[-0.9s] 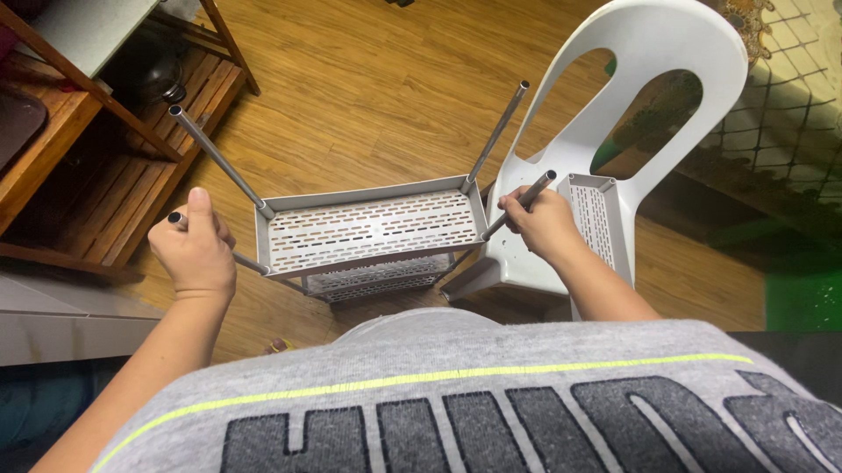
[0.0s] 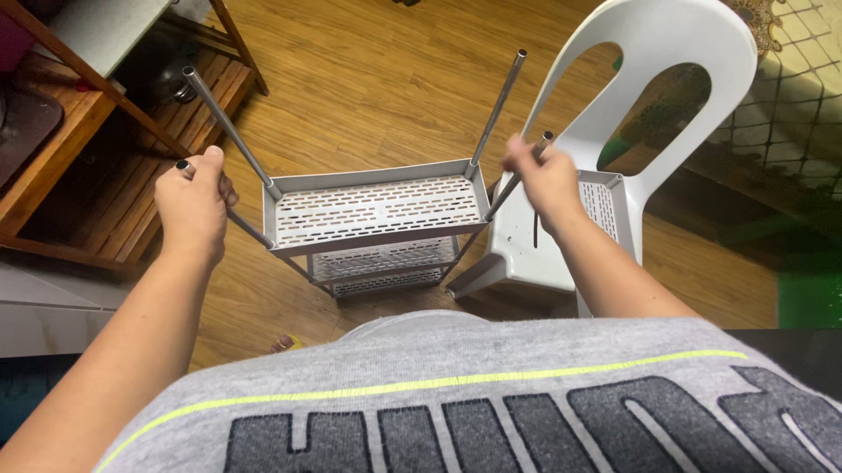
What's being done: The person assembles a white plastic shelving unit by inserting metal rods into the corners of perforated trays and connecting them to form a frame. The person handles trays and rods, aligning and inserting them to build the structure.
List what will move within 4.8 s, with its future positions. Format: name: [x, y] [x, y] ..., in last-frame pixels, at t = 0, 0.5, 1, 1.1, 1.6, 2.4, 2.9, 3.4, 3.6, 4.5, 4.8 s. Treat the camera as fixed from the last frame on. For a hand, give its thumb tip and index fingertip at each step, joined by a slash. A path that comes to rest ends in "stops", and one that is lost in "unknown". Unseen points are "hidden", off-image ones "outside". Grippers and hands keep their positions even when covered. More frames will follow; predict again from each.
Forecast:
white shelving unit with metal rods: [376, 214] [373, 221] [369, 224] [371, 225] [372, 231] [368, 247] [370, 246] [404, 227] [404, 194] [434, 220] [434, 219]
left hand: [214, 150]/[218, 184] [197, 159]/[217, 197] [197, 166]/[210, 205] [200, 169]/[209, 208] [114, 123]/[141, 146] [171, 102]/[184, 159] [181, 100]/[190, 157] [251, 5]/[253, 77] outside/[218, 44] [268, 42]/[244, 99] [281, 62]/[246, 106]
right hand: [511, 145]/[508, 164] [525, 144]/[528, 177] [519, 156]/[529, 191] [523, 158]/[532, 193] [539, 171]/[527, 201] [504, 113]/[524, 145] [506, 115]/[523, 143] [444, 202]/[446, 179] [410, 261]/[419, 230] [414, 269]/[424, 260] [416, 271]/[427, 263]

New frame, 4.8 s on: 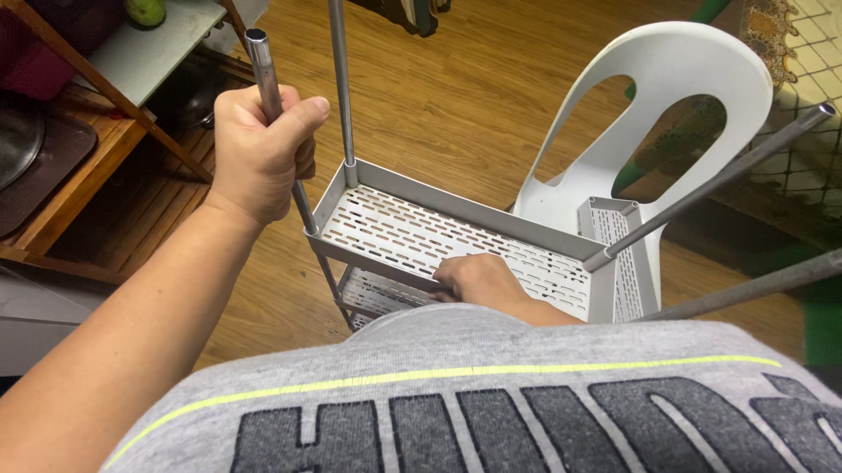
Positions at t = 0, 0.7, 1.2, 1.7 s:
white shelving unit with metal rods: [454, 247] [443, 235] [481, 250] [492, 276]
left hand: [323, 104]/[289, 141] [327, 227]/[330, 211] [416, 260]/[362, 205] [428, 297]/[387, 205]
right hand: [434, 297]/[444, 290] [439, 287]/[446, 274] [441, 112]/[443, 97] [447, 79]/[469, 147]

